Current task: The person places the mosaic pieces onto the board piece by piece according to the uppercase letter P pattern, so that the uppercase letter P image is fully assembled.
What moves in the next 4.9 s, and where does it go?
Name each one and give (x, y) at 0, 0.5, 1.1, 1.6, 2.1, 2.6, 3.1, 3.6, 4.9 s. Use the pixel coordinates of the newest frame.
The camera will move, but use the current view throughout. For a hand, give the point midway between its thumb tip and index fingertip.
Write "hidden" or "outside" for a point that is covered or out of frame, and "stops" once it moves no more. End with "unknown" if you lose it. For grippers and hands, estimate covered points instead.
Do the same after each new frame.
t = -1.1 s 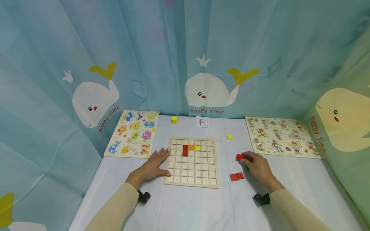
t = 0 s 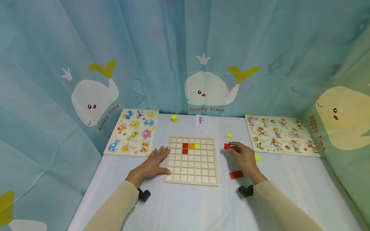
red square tile: (227, 147) (214, 145) (197, 146) (189, 151) (186, 155) stops
right hand: (236, 146) (222, 145) (206, 146) (197, 151) (194, 155) (193, 157) (192, 157) (193, 157) (210, 151)

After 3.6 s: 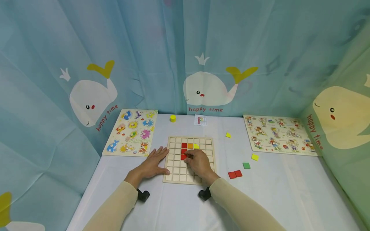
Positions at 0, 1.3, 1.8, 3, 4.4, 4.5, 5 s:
red square tile: (232, 175) (232, 175) (232, 175) (235, 159) (226, 149) (225, 148) (215, 145)
right hand: (192, 157) (208, 150) (228, 162) (243, 161) (236, 149) (234, 148) (224, 145)

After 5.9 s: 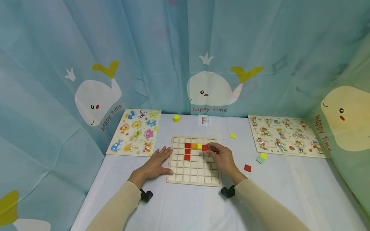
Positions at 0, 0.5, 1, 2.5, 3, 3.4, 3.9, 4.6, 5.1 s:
red square tile: (205, 148) (197, 152) (191, 157) (187, 164) stops
right hand: (214, 149) (205, 153) (199, 159) (195, 165) (195, 164) (196, 163) (210, 156) (255, 166) (257, 170)

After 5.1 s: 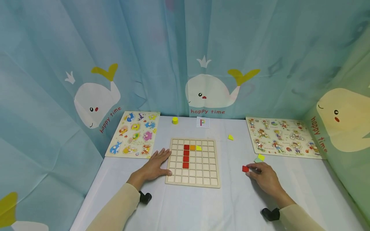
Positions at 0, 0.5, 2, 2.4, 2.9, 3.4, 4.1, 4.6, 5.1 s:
red square tile: (245, 169) (244, 166) (206, 155) (194, 162) (187, 168) (185, 171) stops
right hand: (255, 171) (254, 167) (215, 156) (203, 163) (195, 170) stops

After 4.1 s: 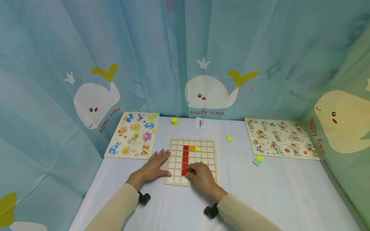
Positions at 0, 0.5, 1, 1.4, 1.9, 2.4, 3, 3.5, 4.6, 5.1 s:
green square tile: (257, 162) (257, 162) (257, 162) (257, 162) (257, 162) (256, 163) (254, 164) (251, 165) (251, 160) (242, 157)
right hand: (193, 174) (193, 173) (194, 171) (198, 165) (222, 154) (257, 160) (262, 166) (261, 166) (260, 162) (252, 159)

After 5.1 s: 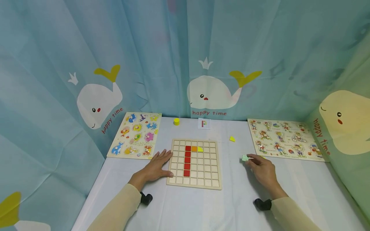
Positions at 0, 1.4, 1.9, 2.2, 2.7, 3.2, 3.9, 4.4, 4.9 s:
green square tile: (245, 158) (204, 154) (196, 157) (195, 159) stops
right hand: (255, 160) (213, 154) (205, 158) (204, 160) (203, 161) (202, 161) (203, 159) (220, 152) (238, 143)

